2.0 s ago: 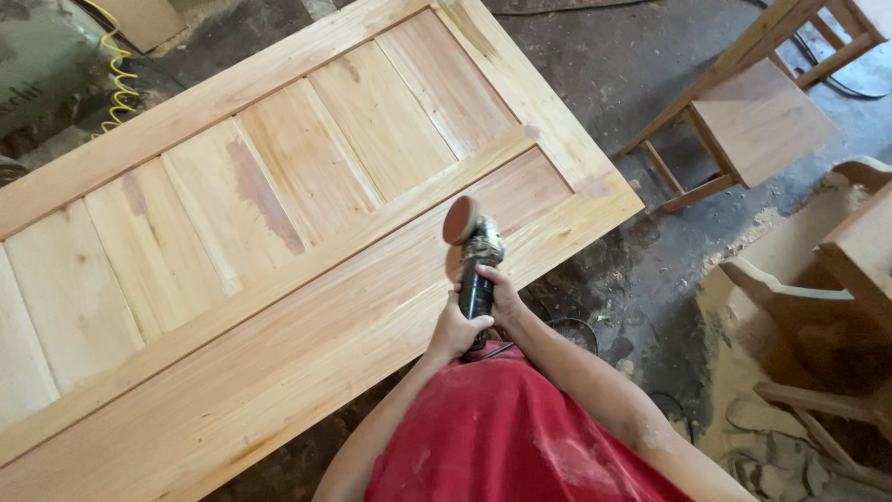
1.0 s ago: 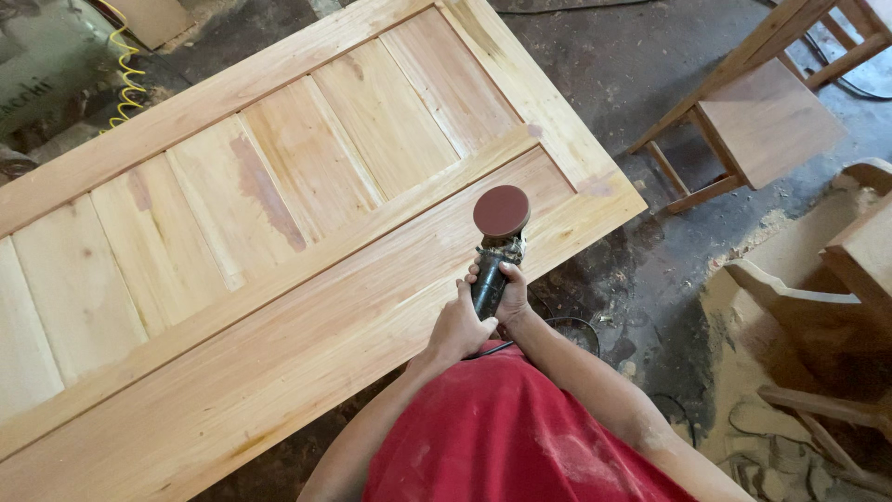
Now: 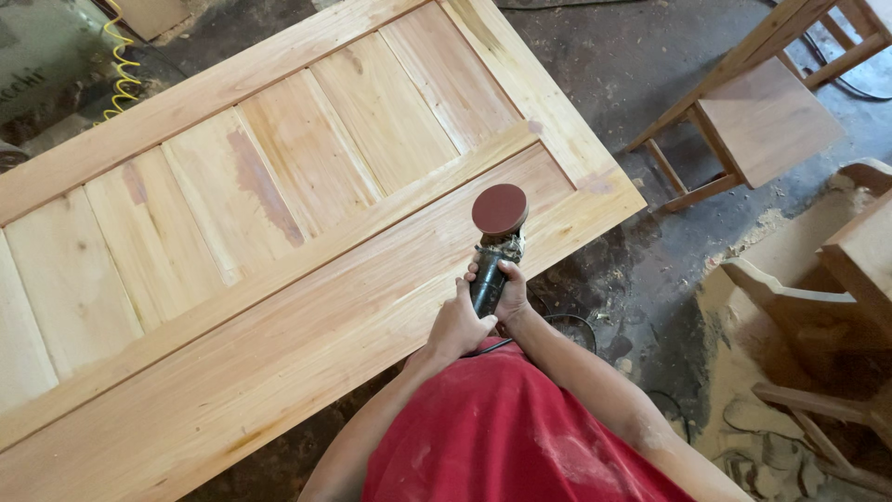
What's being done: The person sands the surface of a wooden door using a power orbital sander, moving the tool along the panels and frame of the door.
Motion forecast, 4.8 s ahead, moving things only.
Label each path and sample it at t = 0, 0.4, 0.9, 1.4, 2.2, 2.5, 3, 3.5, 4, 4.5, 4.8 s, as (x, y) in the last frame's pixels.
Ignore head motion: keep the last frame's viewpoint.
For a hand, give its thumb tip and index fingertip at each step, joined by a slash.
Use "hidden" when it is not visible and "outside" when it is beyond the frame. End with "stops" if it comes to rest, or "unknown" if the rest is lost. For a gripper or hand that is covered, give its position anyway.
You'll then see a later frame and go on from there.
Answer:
angle grinder with sanding disc: (495, 257) (491, 253) (463, 255) (461, 289) (484, 304) (486, 303) (481, 306) (459, 281) (477, 266) (487, 273) (515, 265)
left hand: (493, 316)/(458, 278) (493, 318)/(471, 284) (488, 327)/(487, 299) (489, 355)/(485, 311) (500, 365)/(491, 315) (497, 369)/(483, 313) (503, 366)/(497, 321) (492, 334)/(483, 300) (453, 335)/(446, 281) (393, 190)/(405, 109) (242, 198)/(283, 112)
right hand: (501, 264)/(478, 257) (490, 261)/(473, 260) (453, 289)/(451, 265) (459, 337)/(461, 275) (475, 353)/(471, 300) (478, 354)/(467, 295) (472, 357)/(463, 304) (467, 338)/(457, 279) (473, 308)/(470, 250) (473, 317)/(466, 282) (491, 316)/(488, 263)

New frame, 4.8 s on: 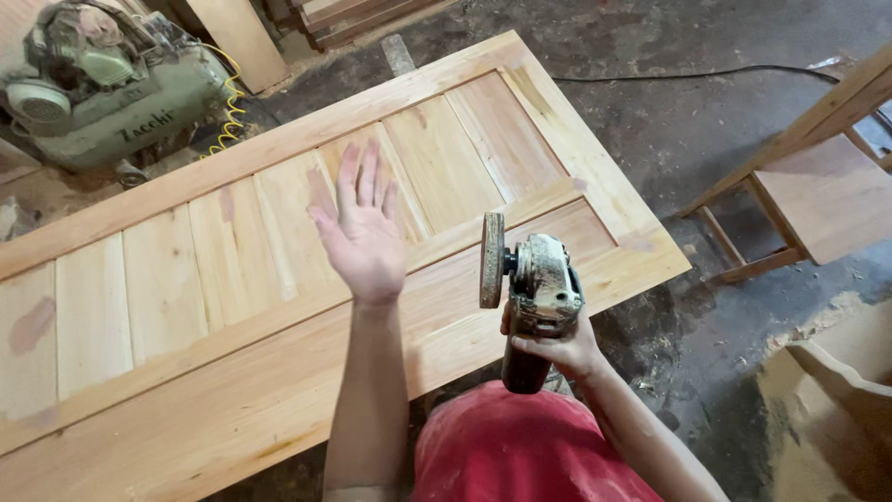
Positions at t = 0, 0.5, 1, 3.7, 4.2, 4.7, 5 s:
angle grinder with sanding disc: (538, 298) (534, 292) (523, 297) hidden (453, 307) (445, 311) (496, 306)
left hand: (313, 209)/(354, 148) (405, 229)/(434, 208) (445, 230)/(431, 188) unknown
right hand: (511, 343)/(513, 294) (518, 331)/(511, 291) (505, 326)/(508, 280) (559, 353)/(573, 316) (570, 357)/(573, 318) (554, 333)/(563, 320) (531, 300)/(508, 307)

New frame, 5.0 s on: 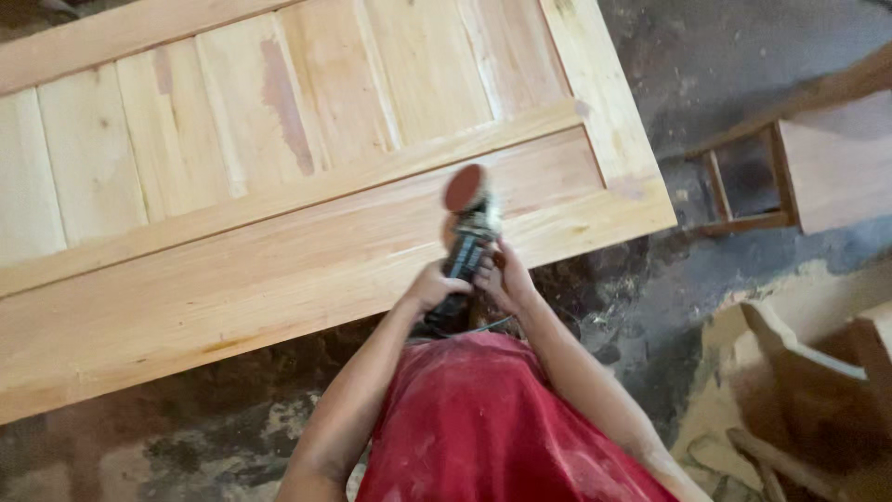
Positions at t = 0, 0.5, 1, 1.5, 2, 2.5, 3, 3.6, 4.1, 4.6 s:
angle grinder with sanding disc: (468, 238) (546, 266) (550, 277) (571, 257) (633, 246) (616, 226) (538, 208) (426, 239) (458, 231) (569, 194)
left hand: (469, 287)/(469, 273) (518, 326)/(533, 285) (502, 328)/(514, 307) (541, 309)/(543, 284) (620, 299)/(611, 268) (612, 268)/(612, 264) (545, 268)/(540, 238) (421, 273)/(443, 269) (446, 261)/(471, 258) (548, 215)/(553, 225)
right hand: (506, 237)/(481, 241) (578, 272)/(541, 256) (578, 287)/(538, 267) (600, 262)/(563, 249) (666, 247)/(623, 246) (620, 220)/(593, 224) (529, 224)/(518, 225) (410, 253)/(417, 253) (445, 243)/(454, 242) (556, 204)/(558, 206)

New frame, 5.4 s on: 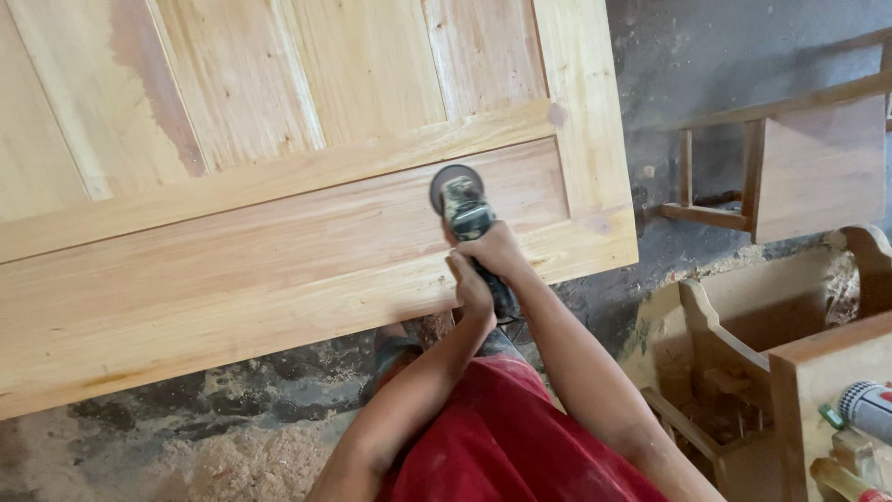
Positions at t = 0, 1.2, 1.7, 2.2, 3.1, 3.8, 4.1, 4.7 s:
angle grinder with sanding disc: (472, 226) (548, 204) (556, 216) (549, 235) (435, 259) (551, 230) (541, 204) (545, 207)
left hand: (451, 257)/(461, 253) (527, 228)/(533, 235) (534, 241)/(545, 247) (525, 261)/(541, 273) (421, 290)/(440, 275) (521, 253)/(540, 248) (515, 231)/(541, 234) (516, 235)/(537, 239)
right hand: (459, 252)/(465, 241) (537, 222)/(544, 226) (544, 235)/(548, 237) (531, 256)/(533, 256) (423, 286)/(432, 274) (538, 245)/(538, 237) (534, 222)/(537, 212) (535, 224)/(535, 215)

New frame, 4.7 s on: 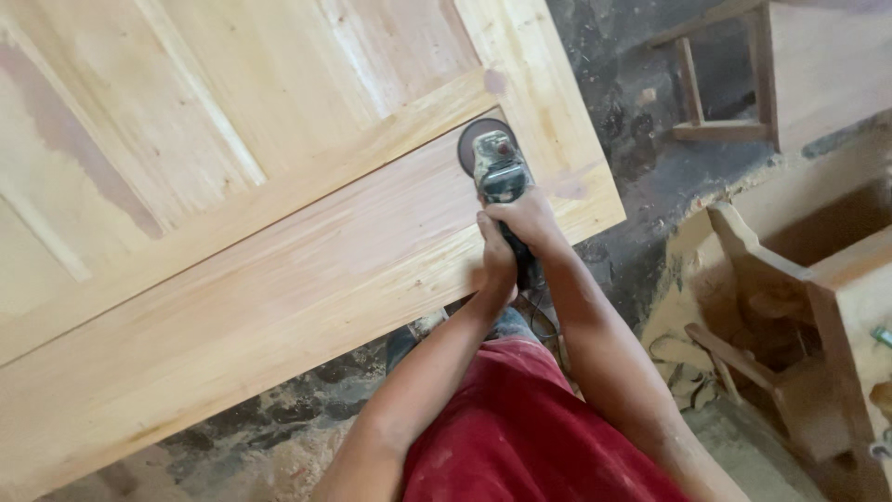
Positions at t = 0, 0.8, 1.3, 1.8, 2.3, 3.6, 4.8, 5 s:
angle grinder with sanding disc: (503, 185) (355, 264) (321, 277) (456, 223) (303, 279) (393, 231) (375, 239) (434, 213)
left hand: (482, 220)/(510, 216) (343, 295)/(368, 270) (324, 292)/(347, 266) (448, 245)/(461, 255) (302, 301)/(324, 297) (401, 250)/(411, 242) (387, 257)/(394, 242) (441, 233)/(453, 225)
right hand: (489, 211)/(489, 201) (339, 293)/(346, 267) (292, 285)/(324, 267) (448, 206)/(445, 218) (279, 275)/(294, 276) (370, 226)/(380, 228) (354, 238)/(379, 235) (414, 205)/(426, 211)

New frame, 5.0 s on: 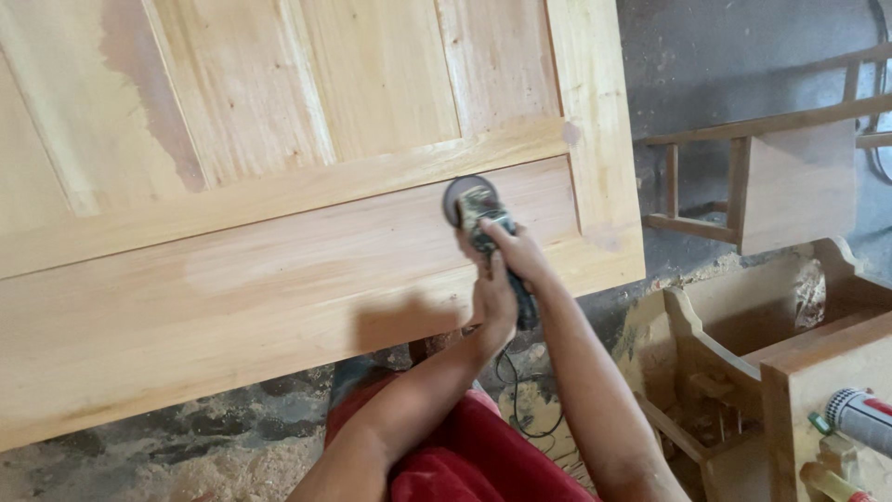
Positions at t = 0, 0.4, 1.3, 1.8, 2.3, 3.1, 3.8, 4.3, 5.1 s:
angle grinder with sanding disc: (492, 236) (566, 222) (303, 301) (199, 331) (459, 280) (410, 287) (114, 351) (195, 323) (59, 334)
left hand: (495, 256)/(499, 252) (570, 235)/(564, 255) (310, 325)/(322, 309) (213, 356)/(248, 334) (458, 299)/(467, 312) (408, 313)/(417, 309) (137, 374)/(180, 353) (192, 345)/(225, 327) (70, 361)/(120, 346)
right hand: (486, 223)/(485, 233) (570, 203)/(555, 221) (276, 301)/(288, 295) (161, 343)/(203, 332) (452, 266)/(453, 271) (404, 279)/(406, 281) (48, 369)/(91, 358) (168, 321)/(189, 316) outside/(28, 337)

